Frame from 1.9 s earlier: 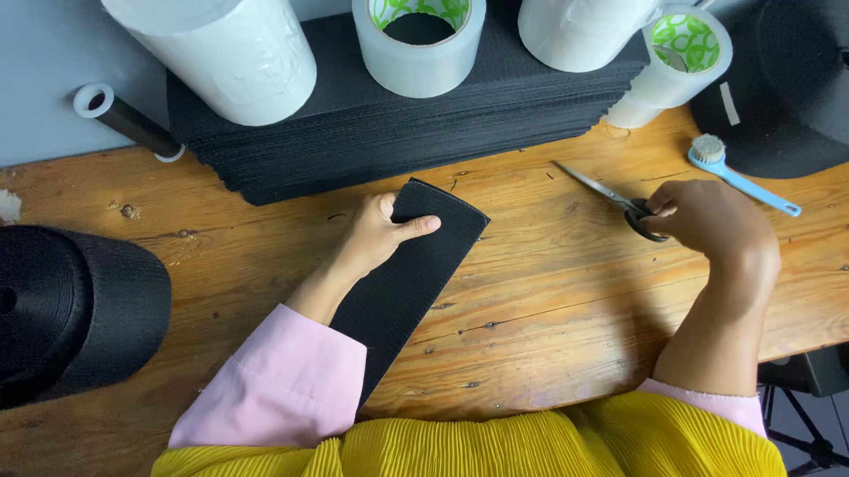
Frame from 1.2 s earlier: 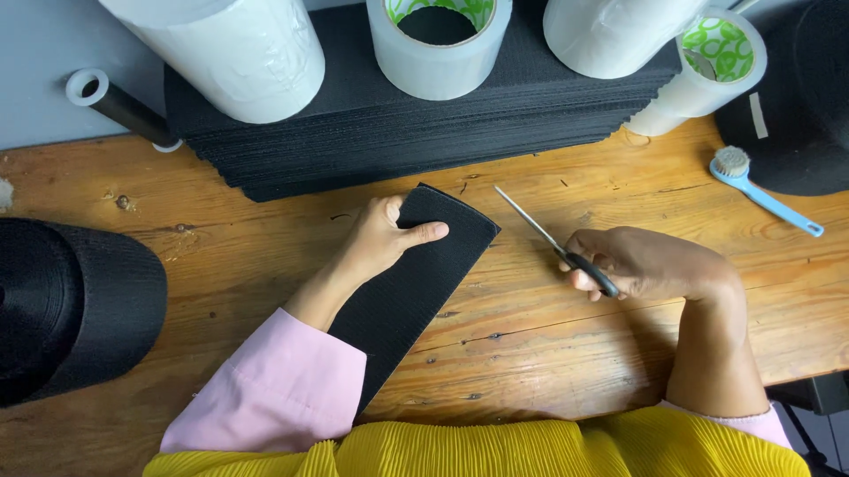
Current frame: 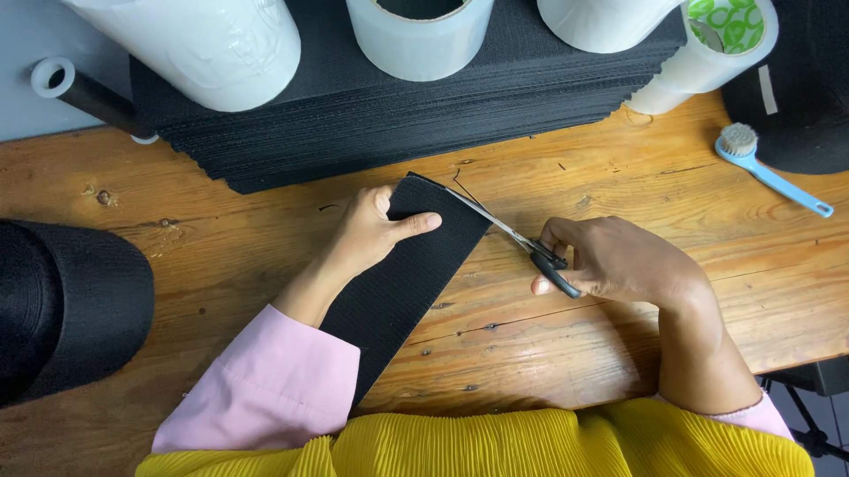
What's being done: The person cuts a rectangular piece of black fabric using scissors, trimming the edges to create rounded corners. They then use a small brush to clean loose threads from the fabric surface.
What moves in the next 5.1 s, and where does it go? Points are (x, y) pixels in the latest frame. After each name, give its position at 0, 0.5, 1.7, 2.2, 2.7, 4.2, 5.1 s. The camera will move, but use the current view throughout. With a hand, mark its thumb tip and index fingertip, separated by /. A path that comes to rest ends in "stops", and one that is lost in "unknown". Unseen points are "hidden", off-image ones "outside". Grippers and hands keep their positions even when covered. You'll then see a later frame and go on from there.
right hand: (534, 291)/(552, 263) (532, 293)/(560, 258) (533, 295)/(568, 256) (531, 296)/(565, 254) (535, 291)/(571, 250) (527, 286)/(558, 251) (522, 278)/(550, 246)

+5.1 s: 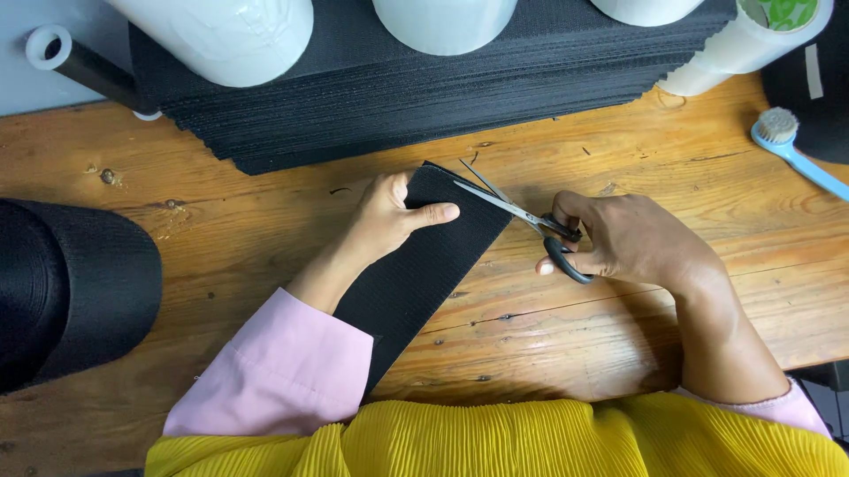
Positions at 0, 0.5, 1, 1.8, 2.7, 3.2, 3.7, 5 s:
black-handled scissors: (533, 220) (534, 217) (531, 213) (528, 212) (525, 210) (524, 210) (538, 207) (553, 229)
right hand: (541, 270)/(571, 236) (543, 271)/(569, 230) (541, 263)/(576, 228) (538, 264)/(575, 226) (534, 261)/(566, 226) (534, 260)/(569, 223) (550, 260)/(570, 223) (568, 275)/(590, 250)

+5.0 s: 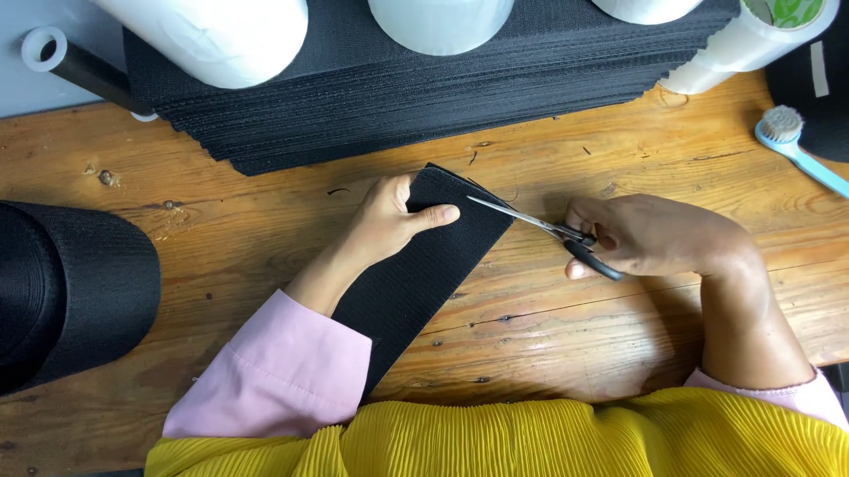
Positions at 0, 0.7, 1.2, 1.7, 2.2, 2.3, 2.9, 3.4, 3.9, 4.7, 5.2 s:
black fabric strip with logo: (385, 297) (384, 304) (385, 296) (383, 292) (372, 288) (370, 290) (388, 310) (404, 313) (489, 223) (499, 190) (498, 187)
black-handled scissors: (552, 229) (545, 235) (548, 231) (549, 233) (592, 184) (598, 180) (635, 208) stops
left hand: (459, 211)/(455, 207) (468, 225)/(462, 216) (467, 221)/(460, 218) (465, 215)/(457, 213) (454, 195)/(452, 183) (455, 198)/(454, 183) (489, 221)/(491, 200) (510, 237)/(492, 188) (328, 312)/(338, 260) (300, 254)/(294, 241) (293, 246)/(281, 237)
right hand: (567, 276)/(590, 250) (560, 284)/(580, 257) (565, 281)/(581, 252) (569, 287)/(586, 254) (609, 230)/(633, 200) (626, 211)/(646, 180) (583, 189)/(590, 143) (517, 210)/(527, 203) (672, 116)/(703, 143) (694, 103)/(704, 115) (693, 105)/(712, 122)

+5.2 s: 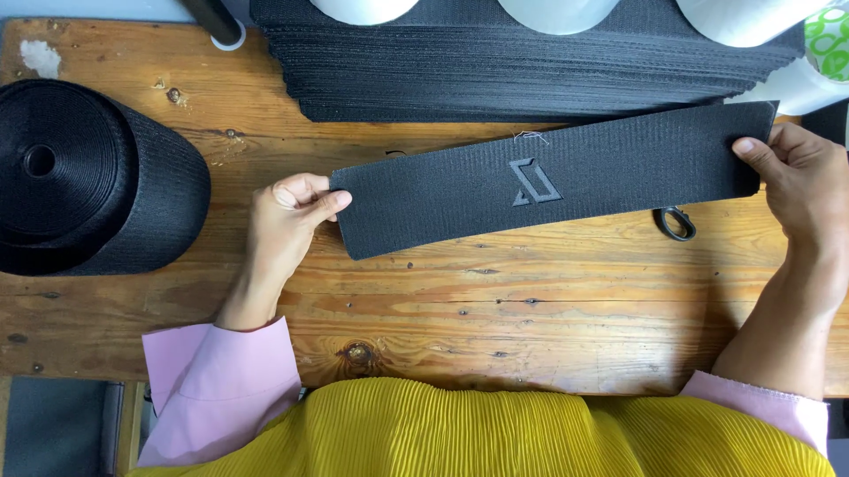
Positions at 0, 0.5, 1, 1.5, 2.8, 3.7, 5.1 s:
black fabric strip with logo: (548, 180) (550, 181) (550, 180) (553, 178) (450, 209) (425, 235) (455, 244)
left hand: (345, 199)/(335, 188) (344, 197)/(334, 189) (340, 196)/(330, 191) (342, 197)/(333, 190) (238, 222)/(223, 212) unknown
right hand: (736, 140)/(751, 159) (741, 141)/(745, 146) (746, 139)/(752, 152) (749, 135)/(767, 158) (638, 168)/(665, 191) (567, 193)/(576, 205) (567, 196)/(570, 200)

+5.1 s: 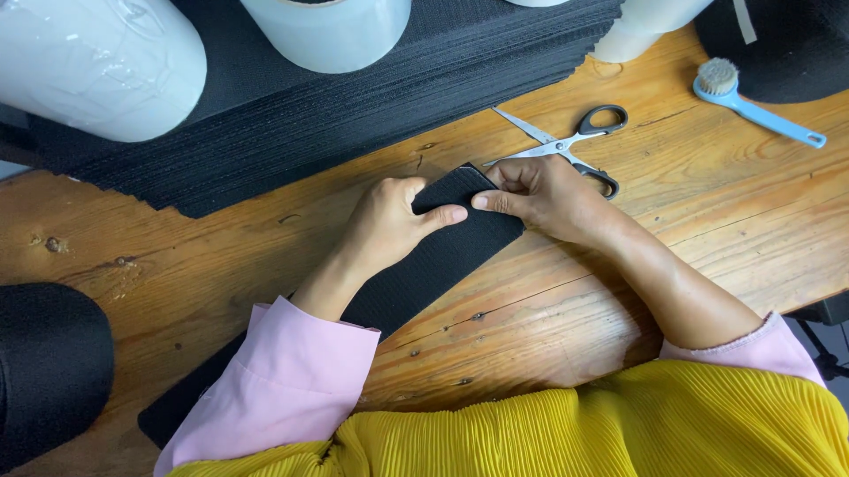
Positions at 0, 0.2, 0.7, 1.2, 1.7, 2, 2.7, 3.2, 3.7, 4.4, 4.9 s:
left hand: (467, 203)/(411, 220) (464, 201)/(408, 216) (464, 201)/(410, 217) (437, 190)/(430, 179) (446, 215)/(468, 202) (445, 215)/(461, 208) (447, 217)/(468, 205) (445, 213)/(470, 203) (452, 219)/(475, 208) (457, 238)/(473, 205) (454, 236)/(472, 207)
right hand: (474, 204)/(481, 205) (498, 186)/(499, 175) (478, 193)/(490, 201) (478, 191)/(493, 203) (480, 191)/(495, 206) (480, 177)/(494, 203) (497, 168)/(509, 197) (539, 159)/(527, 174) (490, 205)/(465, 171) (478, 196)/(457, 163) (568, 149)/(553, 138)

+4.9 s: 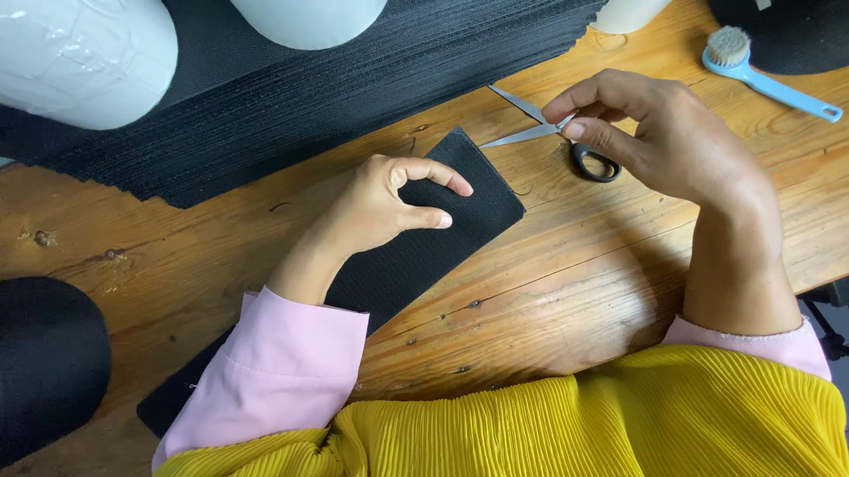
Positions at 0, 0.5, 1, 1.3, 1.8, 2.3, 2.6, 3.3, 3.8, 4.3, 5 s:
black fabric strip with logo: (363, 282) (362, 281) (361, 282) (358, 283) (357, 285) (361, 285) (360, 287) (321, 317) (310, 316) stops
black-handled scissors: (558, 126) (558, 126) (560, 127) (563, 128) (557, 144) (544, 135) (541, 136) (501, 174) (497, 240) (476, 267) (452, 267)
left hand: (449, 223)/(467, 192) (446, 220)/(465, 192) (445, 220)/(462, 191) (444, 219)/(461, 190) (443, 220)/(459, 191) (443, 219)/(460, 192) (438, 218)/(459, 189) (392, 242)/(406, 212) (384, 244)/(398, 212) (383, 247)/(395, 215) (386, 249)/(398, 219)
right hand: (568, 128)/(551, 116) (593, 166)/(592, 134) (579, 169)/(580, 113) (607, 158)/(601, 101) (594, 153)/(592, 128) (584, 151)/(581, 123) (583, 151)/(580, 124) (558, 176)/(542, 160) (555, 264)/(551, 245) (542, 288)/(540, 271) (516, 282)/(517, 271)

